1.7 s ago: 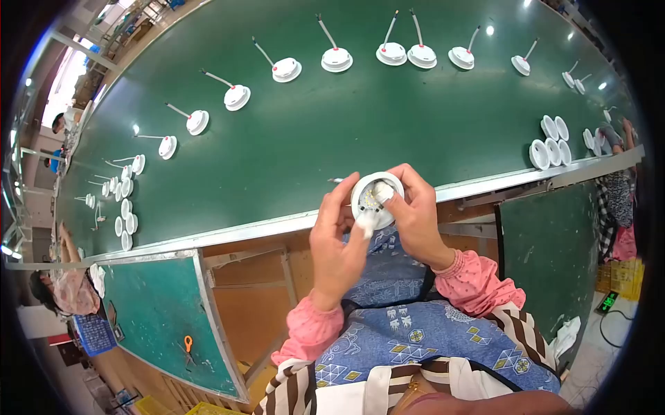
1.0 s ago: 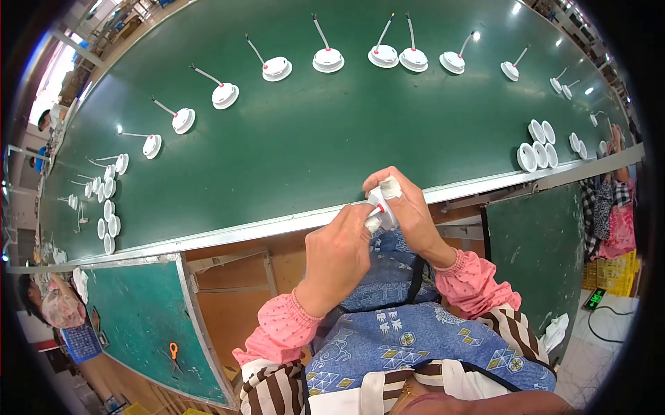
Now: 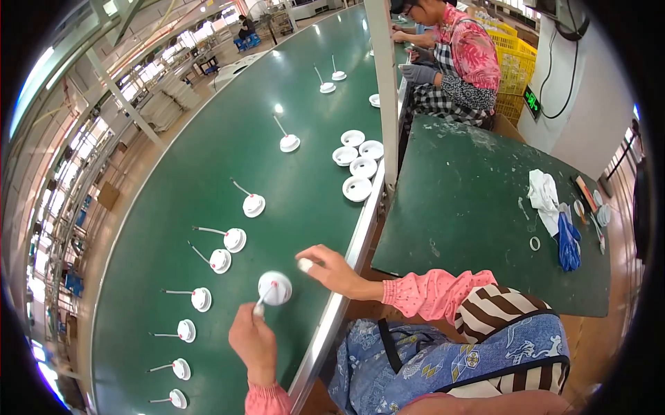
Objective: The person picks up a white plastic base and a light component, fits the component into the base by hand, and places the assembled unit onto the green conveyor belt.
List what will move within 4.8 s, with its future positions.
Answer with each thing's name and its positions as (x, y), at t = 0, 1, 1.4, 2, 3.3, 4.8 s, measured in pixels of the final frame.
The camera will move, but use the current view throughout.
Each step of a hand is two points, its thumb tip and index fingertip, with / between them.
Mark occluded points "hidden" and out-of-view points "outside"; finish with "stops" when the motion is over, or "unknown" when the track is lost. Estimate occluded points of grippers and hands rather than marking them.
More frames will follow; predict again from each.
white round lamp unit with wire: (274, 287) (288, 178) stops
left hand: (255, 311)/(258, 310) (258, 376)/(255, 367) outside outside outside outside
right hand: (302, 266)/(298, 258) (308, 292)/(300, 290) (242, 408)/(229, 410) (238, 403)/(232, 405) (240, 401)/(234, 405) (248, 405)/(236, 409)

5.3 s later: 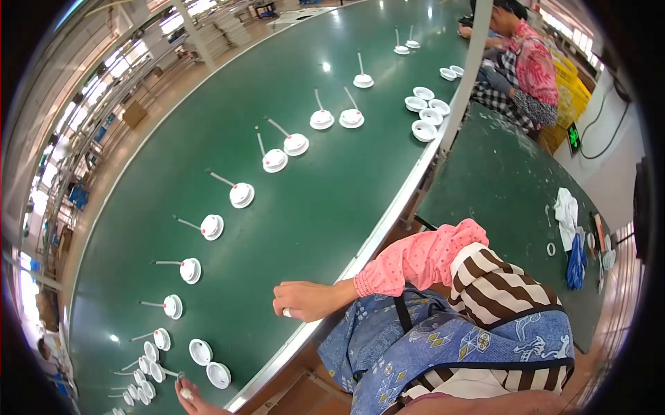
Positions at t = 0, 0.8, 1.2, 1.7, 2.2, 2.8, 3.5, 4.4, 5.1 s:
LED board with white wire: (181, 378) (319, 301) (326, 319) (334, 320) (332, 306) (322, 315) (327, 287) (290, 330) (298, 333)
white plastic base: (218, 375) (218, 375) (218, 375) (218, 375) (218, 375) (222, 372) (262, 314) (296, 318) (308, 320)
left hand: (183, 390)/(176, 381) (301, 346)/(285, 328) (335, 330)/(332, 322) (344, 327)/(345, 322) (324, 354)/(324, 346) (239, 372)/(201, 367) (280, 328)/(235, 318) (314, 324)/(273, 307) (324, 335)/(283, 308)
right hand: (288, 313)/(282, 314) (329, 306)/(320, 300) (338, 315)/(326, 310) (332, 304)/(334, 309) (333, 288)/(332, 291) (329, 281)/(331, 284) (337, 259)/(333, 263) (311, 307)/(301, 308) (316, 319)/(306, 322)

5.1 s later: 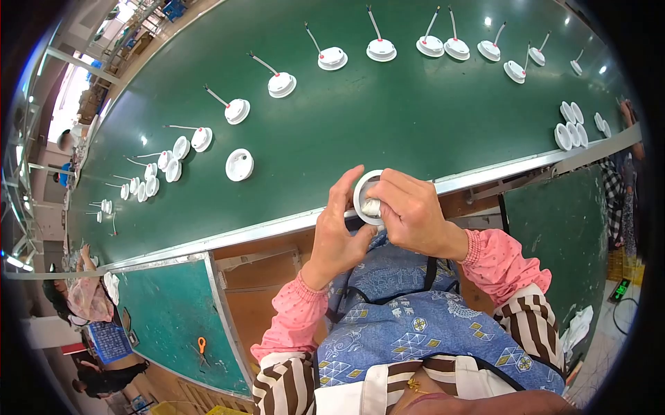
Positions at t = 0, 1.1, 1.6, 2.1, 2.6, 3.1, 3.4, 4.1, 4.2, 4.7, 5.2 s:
LED board with white wire: (373, 197) (381, 221) (423, 228) hidden hidden hidden hidden hidden hidden hidden hidden
white plastic base: (374, 197) (378, 227) (415, 232) (434, 228) (434, 229) (426, 226) (427, 229) (428, 235) (428, 234) (419, 227) (409, 232)
left hand: (370, 224)/(357, 169) (361, 244)/(366, 237) (388, 244)/(397, 239) (412, 237)/(418, 236) (414, 244)/(422, 239) (414, 243)/(421, 231) (409, 239)/(419, 229) (408, 246)/(416, 232) (411, 250)/(420, 235) (400, 236)/(406, 227) (387, 244)/(401, 241)
right hand: (382, 201)/(375, 196) (390, 241)/(370, 193) (414, 253)/(396, 227) (432, 253)/(418, 222) (428, 248)/(414, 217) (419, 205)/(413, 206) (419, 209)/(413, 209) (417, 221)/(414, 219) (418, 216)/(416, 215) (409, 207)/(402, 210) (400, 221)/(393, 212)

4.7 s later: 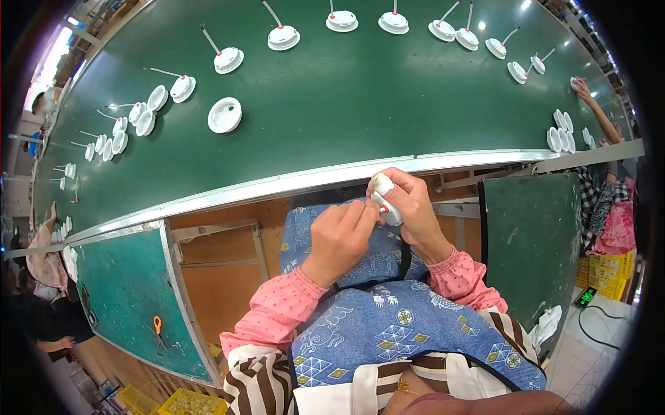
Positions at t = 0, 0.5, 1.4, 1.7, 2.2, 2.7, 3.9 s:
white plastic base: (388, 207) (376, 212) (360, 206) (356, 209) (356, 216) (355, 206) (362, 216)
left hand: (365, 215)/(373, 206) (350, 223)/(366, 221) (356, 221)/(348, 181) (349, 216)/(343, 189) (347, 216)/(348, 196) (338, 216)/(330, 185) (346, 219)/(351, 186)
right hand: (379, 184)/(370, 186) (367, 198)/(359, 188) (386, 208)/(385, 193) (377, 200)/(377, 184) (369, 207)/(364, 191) (366, 201)/(365, 183) (367, 204)/(362, 196)

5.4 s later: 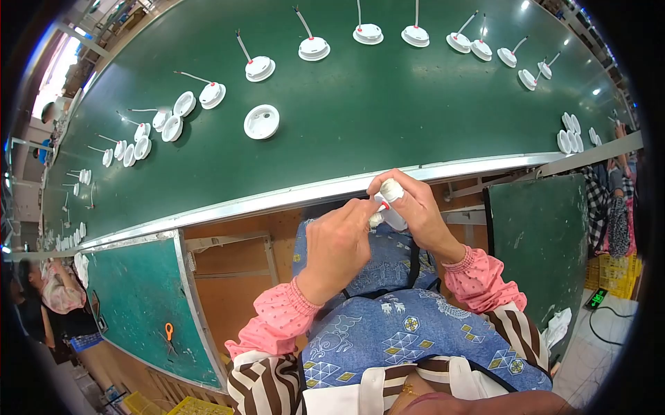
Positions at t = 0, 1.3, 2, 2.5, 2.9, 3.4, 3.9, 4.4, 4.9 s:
white plastic base: (391, 211) (405, 214) (399, 217) (414, 183) (400, 190) (411, 149) (411, 59) (428, 49) (428, 49)
left hand: (361, 217)/(375, 205) (388, 248)/(390, 240) (380, 236)/(391, 230) (321, 203)/(318, 181) (390, 156)/(396, 159) (407, 119)/(410, 123) (415, 42)/(415, 44) (333, 127)/(341, 119) (162, 183)/(163, 174)
right hand: (387, 191)/(375, 193) (393, 222)/(391, 209) (397, 224)/(394, 202) (429, 149)/(406, 164) (408, 145)/(390, 171) (443, 130)/(411, 132) (457, 160)/(444, 161) (445, 163)/(434, 165) (318, 180)/(309, 176)

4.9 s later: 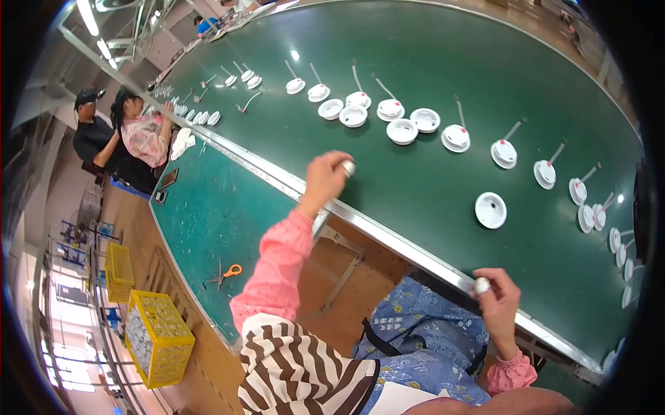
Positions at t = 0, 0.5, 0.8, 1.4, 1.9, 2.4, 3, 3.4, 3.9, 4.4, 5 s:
white plastic base: (490, 210) (490, 210) (490, 210) (490, 210) (490, 210) (490, 210) (490, 210) (490, 210) (490, 210) (490, 210) (520, 264)
LED board with white wire: (242, 109) (242, 109) (244, 109) (281, 106) (435, 221) (544, 312) (523, 333) (536, 336) (536, 337) (556, 335) (563, 328)
left hand: (344, 165)/(350, 158) (272, 114)/(266, 111) (260, 100)/(250, 97) (281, 107)/(279, 105) (407, 197)/(421, 189) (513, 306)/(510, 304) (514, 331)/(512, 335) (507, 335)/(509, 330) (483, 336)/(489, 342) (484, 241)/(498, 208) (503, 288)/(515, 250)
right hand: (480, 284)/(477, 276) (397, 222)/(382, 203) (399, 226)/(383, 206) (397, 222)/(385, 208) (450, 246)/(451, 212) (549, 316)/(542, 313) (536, 338)/(529, 333) (548, 341)/(539, 337) (545, 342)/(541, 336) (556, 342)/(556, 332) (562, 336)/(563, 325)

